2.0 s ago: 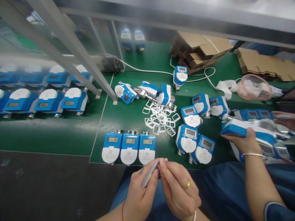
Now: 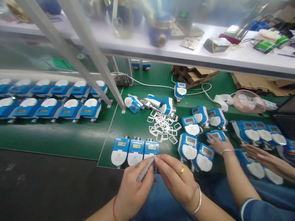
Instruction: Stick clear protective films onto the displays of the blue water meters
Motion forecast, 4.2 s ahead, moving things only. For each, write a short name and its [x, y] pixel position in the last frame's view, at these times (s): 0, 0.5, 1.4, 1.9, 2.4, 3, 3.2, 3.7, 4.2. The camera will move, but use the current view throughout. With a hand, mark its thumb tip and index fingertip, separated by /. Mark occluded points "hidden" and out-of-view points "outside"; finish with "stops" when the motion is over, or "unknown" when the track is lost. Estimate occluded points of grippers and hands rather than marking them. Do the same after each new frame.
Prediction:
stack of protective films: [146, 169] [143, 171] [140, 156] [140, 163] [146, 159] stops
clear display film: hidden [146, 162] [147, 153] [151, 157] [163, 153] [153, 149] stops
left hand: [153, 167]/[162, 158] [135, 160]/[147, 156] [151, 158]/[144, 147] [150, 167]/[145, 155] [148, 156]/[146, 154] [148, 153]/[146, 153] stops
right hand: [163, 170]/[156, 160] [153, 170]/[147, 168] [151, 147]/[152, 151] [157, 158]/[158, 163] [168, 152]/[169, 158] [158, 149]/[160, 153] stops

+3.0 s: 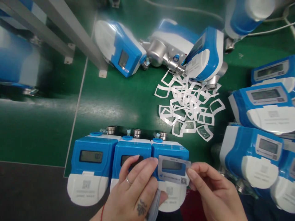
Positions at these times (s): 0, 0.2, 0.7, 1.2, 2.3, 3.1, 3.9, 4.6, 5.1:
stack of protective films: [154, 206] [154, 205] [154, 206] [155, 204] [155, 204] outside outside [154, 219] [156, 218]
left hand: [163, 189]/[157, 187] [163, 188]/[158, 186] [163, 188]/[159, 186] [163, 186]/[159, 184] [166, 188]/[158, 184] [160, 207]/[166, 199] [166, 204]/[165, 204] [165, 201]/[162, 197] [167, 200]/[163, 197]
right hand: [188, 172]/[189, 177] [187, 172]/[189, 177] [185, 170]/[187, 174] [185, 167]/[188, 174] [183, 161]/[187, 173] [180, 152]/[176, 139] [204, 174]/[198, 167] [213, 174]/[207, 165] [211, 175]/[204, 169]

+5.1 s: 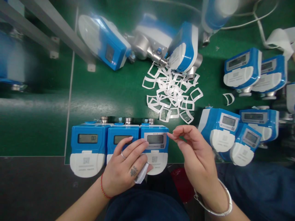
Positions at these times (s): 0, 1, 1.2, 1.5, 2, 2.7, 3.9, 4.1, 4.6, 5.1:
stack of protective films: [142, 174] [142, 173] [142, 173] [141, 173] [150, 185] hidden hidden hidden [126, 162] hidden
clear display film: [155, 141] [155, 141] [155, 141] [155, 141] [162, 148] outside hidden hidden hidden hidden
blue water meter: [154, 149] [154, 149] [154, 149] [154, 149] [159, 155] [282, 55] [250, 62] stops
blue water meter: [123, 140] [123, 140] [123, 140] [123, 140] [123, 140] hidden [123, 152] [139, 158] [180, 163] [227, 203]
blue water meter: [88, 150] [88, 150] [88, 150] [88, 150] [88, 150] hidden hidden [113, 148] [149, 166] hidden
left hand: [151, 162]/[147, 161] [149, 163]/[147, 159] [149, 163]/[147, 159] [150, 162]/[147, 159] [155, 173]/[156, 170] [247, 54]/[236, 59] unknown
right hand: [179, 139]/[174, 135] [174, 141]/[168, 136] [175, 139]/[169, 137] [174, 133]/[174, 127] [166, 157]/[162, 146] outside [125, 152]/[136, 130] [147, 156]/[150, 133] [192, 162]/[185, 140] unknown

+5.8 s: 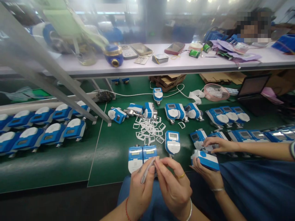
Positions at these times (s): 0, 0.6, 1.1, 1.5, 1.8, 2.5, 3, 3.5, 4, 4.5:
stack of protective films: [147, 171] [150, 175] [149, 174] [147, 175] [149, 174] [145, 169] [146, 170] [150, 172] [145, 170] [128, 162]
left hand: [152, 169]/[160, 159] [157, 172]/[165, 161] [155, 171]/[162, 159] [153, 170]/[160, 158] [153, 171]/[160, 158] [151, 167]/[163, 156] [152, 168]/[164, 159] [155, 170]/[165, 158] [150, 169]/[163, 159] [118, 151]/[135, 153]
right hand: [162, 167]/[156, 160] [163, 171]/[164, 162] [161, 170]/[162, 160] [160, 165]/[158, 155] [160, 165]/[160, 156] [161, 167]/[158, 159] [162, 167]/[159, 158] [167, 173]/[164, 162] [160, 162]/[155, 161] [138, 177]/[134, 178]

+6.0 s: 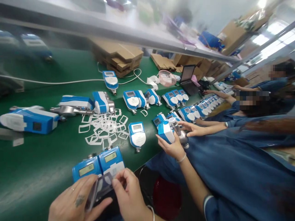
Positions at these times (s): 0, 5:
stack of protective films: [92, 195] [100, 173]
clear display film: [106, 183] [111, 157]
left hand: [105, 193]/[98, 180] [103, 168]/[104, 163]
right hand: [115, 181]/[114, 184] [117, 154]/[121, 159]

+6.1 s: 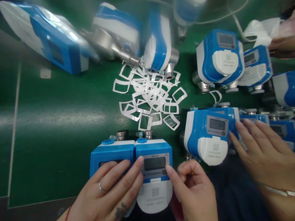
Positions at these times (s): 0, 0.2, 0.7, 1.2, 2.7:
left hand: [127, 191]/[142, 178] [131, 218]/[147, 199] outside outside unknown
right hand: [172, 169]/[174, 171] [167, 155]/[171, 145] [177, 194]/[182, 171] outside unknown

